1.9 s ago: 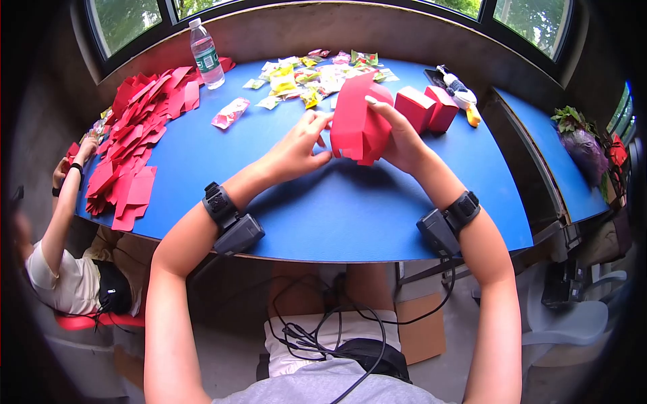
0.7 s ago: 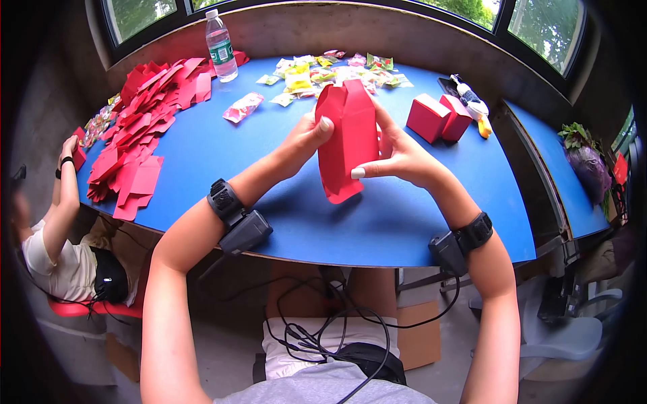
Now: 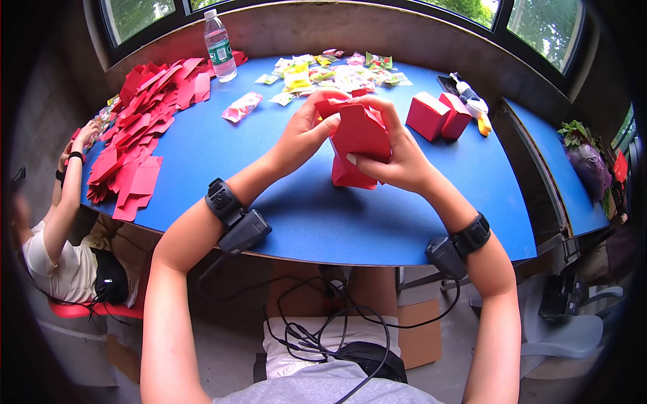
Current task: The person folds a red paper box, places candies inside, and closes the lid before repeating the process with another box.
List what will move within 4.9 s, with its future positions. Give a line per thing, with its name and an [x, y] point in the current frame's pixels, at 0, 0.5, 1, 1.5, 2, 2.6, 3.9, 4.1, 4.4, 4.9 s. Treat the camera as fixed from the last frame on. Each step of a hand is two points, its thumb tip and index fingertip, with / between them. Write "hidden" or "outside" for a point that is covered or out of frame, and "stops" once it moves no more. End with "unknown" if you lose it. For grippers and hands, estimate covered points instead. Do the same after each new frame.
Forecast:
left hand: [335, 115]/[346, 102] [355, 135]/[366, 122] [358, 139]/[355, 132] [355, 134]/[352, 134] [344, 130]/[349, 138] [360, 150]/[355, 150] [350, 133]/[344, 117] [351, 131]/[343, 116] [352, 129]/[347, 111] [361, 136]/[359, 108]
right hand: [354, 162]/[356, 104] [350, 144]/[382, 106] [356, 144]/[364, 90] [371, 132]/[371, 82] [361, 134]/[360, 88] [362, 165]/[355, 93] [349, 158]/[373, 100] [350, 158]/[374, 99] [349, 160]/[373, 100] [348, 167]/[369, 103]

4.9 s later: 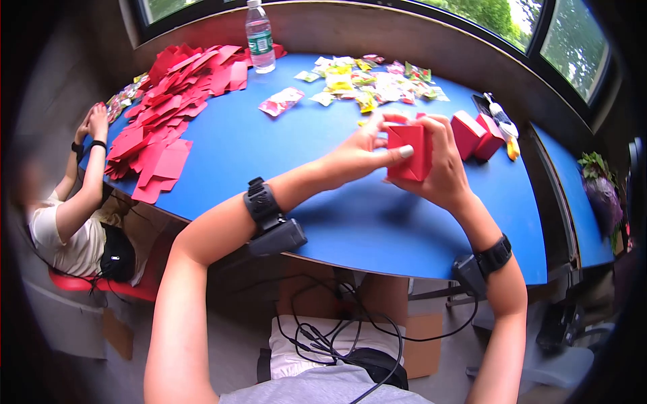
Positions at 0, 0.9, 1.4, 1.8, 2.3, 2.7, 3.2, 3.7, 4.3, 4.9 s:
red paper box: [407, 151] [411, 158] [398, 139] [396, 147] [396, 144] [390, 147] [388, 147] [395, 153] [386, 153] [441, 137]
red paper box: [162, 169] [162, 169] [162, 169] [162, 169] [162, 169] [162, 169] [162, 169] [162, 169] [168, 167] [187, 140]
left hand: [413, 150]/[408, 121] [390, 174]/[420, 120] [402, 155]/[393, 109] [396, 131]/[400, 120] [397, 144]/[382, 103] [402, 148]/[376, 105] [398, 160]/[381, 119] [400, 182]/[388, 121] [182, 148]/[154, 139] [202, 140]/[172, 107]
right hand: [392, 177]/[423, 118] [442, 118]/[405, 128] [416, 142]/[426, 100] [416, 138]/[412, 115] [442, 124]/[442, 106] [421, 139]/[413, 132] [413, 142]/[412, 150] [395, 156]/[400, 127] [393, 162]/[412, 104] [415, 156]/[423, 144]

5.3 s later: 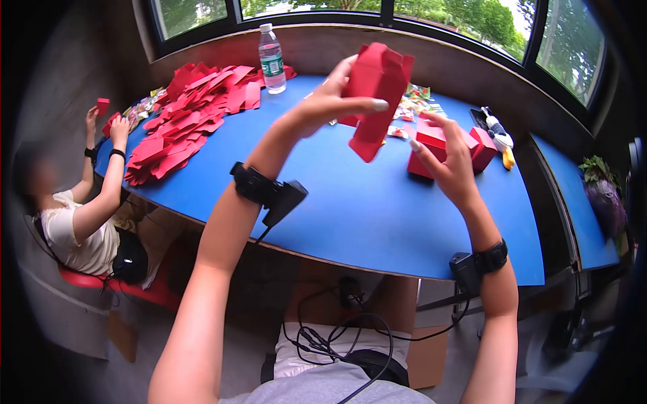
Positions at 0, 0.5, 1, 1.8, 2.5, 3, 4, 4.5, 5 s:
red paper box: [376, 97] [376, 109] [397, 141] [406, 142] [409, 152] stops
left hand: [381, 112]/[369, 60] [390, 137]/[369, 73] [405, 151]/[400, 106] [398, 144]/[401, 135] [392, 141]/[394, 133] [398, 138]/[396, 136] [393, 142]/[381, 147] [401, 140]/[392, 148] [406, 144]/[391, 143]
right hand: [415, 145]/[429, 115] [408, 149]/[424, 109] [406, 151]/[415, 119] [402, 158]/[425, 135] [416, 146]/[434, 117] [406, 157]/[414, 139] [402, 166]/[412, 155] [407, 165]/[417, 162] [405, 168]/[413, 168]

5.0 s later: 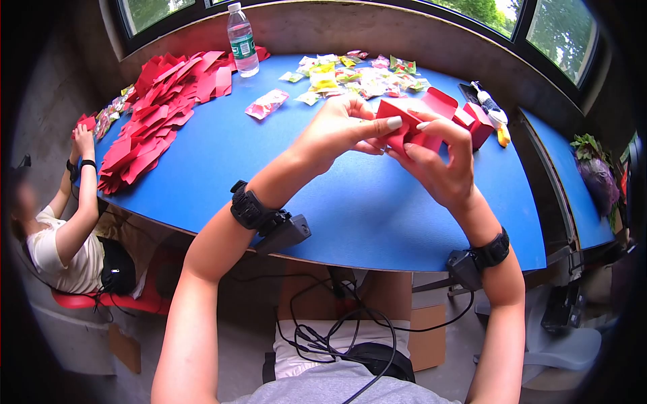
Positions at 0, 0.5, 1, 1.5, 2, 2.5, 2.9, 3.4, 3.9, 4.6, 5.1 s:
red paper box: [407, 129] [408, 125] [406, 130] [407, 127] [414, 128] [405, 133] [409, 135] [412, 137] [420, 137] [369, 138] [389, 152]
left hand: [401, 124]/[382, 123] [400, 119]/[392, 101] [399, 125]/[399, 114] [407, 119]/[405, 98] [404, 119]/[403, 96] [404, 132]/[401, 93] [408, 132]/[406, 88] [409, 136]/[413, 98] [387, 139]/[385, 56] [354, 171]/[372, 123] [357, 172]/[372, 130]
right hand: [401, 152]/[411, 152] [404, 150]/[415, 149] [405, 151]/[407, 151] [401, 152]/[414, 146] [393, 149]/[432, 112] [384, 176]/[401, 91] [382, 167]/[420, 94] [382, 166]/[423, 95] [450, 118]/[432, 90] [406, 127]/[389, 138] [396, 130]/[405, 97]

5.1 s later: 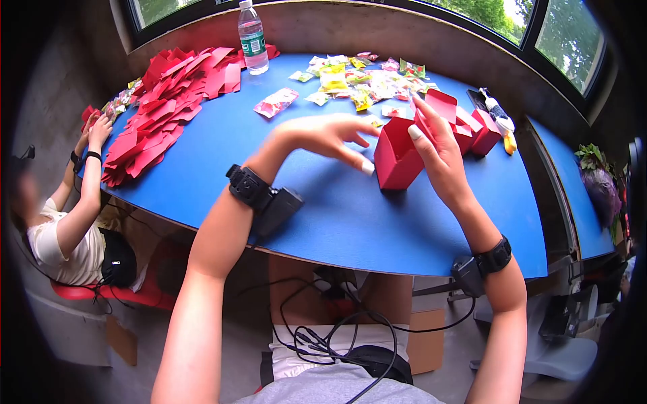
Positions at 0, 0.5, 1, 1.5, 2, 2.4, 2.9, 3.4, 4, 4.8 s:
red paper box: [398, 156] [394, 159] [389, 163] [385, 160] [386, 160] [386, 159] [385, 157] [384, 153] [384, 154] [386, 165]
yellow wrapped candy: [375, 123] [356, 128] [401, 163] hidden hidden hidden [376, 158] [376, 158] [376, 158] hidden
yellow wrapped candy: [361, 101] [361, 101] [361, 101] [362, 96] [361, 73] [368, 99] [376, 132] [382, 164] hidden hidden
yellow candy in clear wrapper: [357, 63] [357, 63] [357, 63] [357, 63] [357, 63] [357, 63] [357, 63] [366, 60] [384, 32] [387, 86]
left hand: [366, 174]/[381, 133] [360, 134]/[366, 130] [386, 155]/[400, 153] [364, 103]/[369, 89] [380, 92]/[386, 83] [368, 159]/[387, 157] [356, 56]/[354, 51] [363, 69]/[372, 61] [375, 36]/[386, 30] [373, 157]/[392, 152]
right hand: [407, 134]/[416, 101] [419, 145]/[414, 97] [417, 139]/[402, 114] [415, 141]/[393, 133] [418, 142]/[393, 132] [416, 143]/[394, 131] [418, 143]/[398, 131] [417, 148]/[401, 134] [418, 144]/[402, 138] [417, 129]/[391, 130]

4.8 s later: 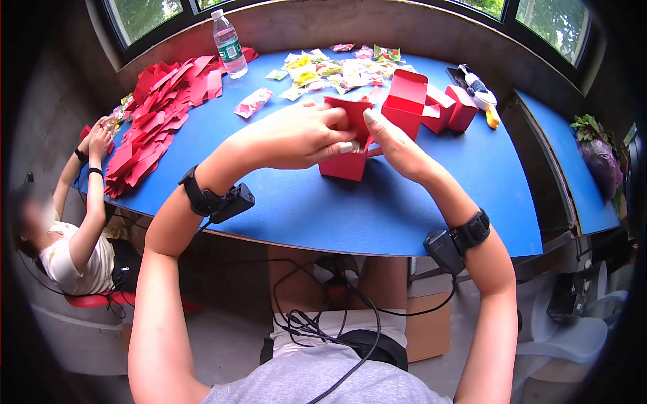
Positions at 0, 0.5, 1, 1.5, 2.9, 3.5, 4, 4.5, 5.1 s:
red paper box: [404, 106] [404, 106] [404, 106] [404, 106] [404, 106] [404, 106] [405, 110] [358, 126] [359, 124]
red paper box: [346, 149] [339, 145] [339, 152] [341, 152] [335, 156] [355, 158] [460, 145] [464, 137] [464, 137]
yellow candy in clear wrapper: [337, 75] [328, 145] [328, 145] hidden hidden hidden hidden hidden hidden
left hand: [331, 143]/[351, 137] [334, 135]/[338, 124] [337, 135]/[340, 94] [342, 144]/[354, 107] [339, 145]/[346, 137] [335, 138]/[352, 130] [395, 120]/[402, 101] [351, 125]/[349, 121] [331, 109]/[337, 109]
right hand: [369, 112]/[352, 116] [370, 124]/[345, 117] [347, 140]/[339, 119] [353, 139]/[342, 126] [352, 174]/[341, 126] [376, 164]/[364, 129] [472, 158]/[479, 136] [378, 126]/[383, 116] [390, 114]/[377, 99]

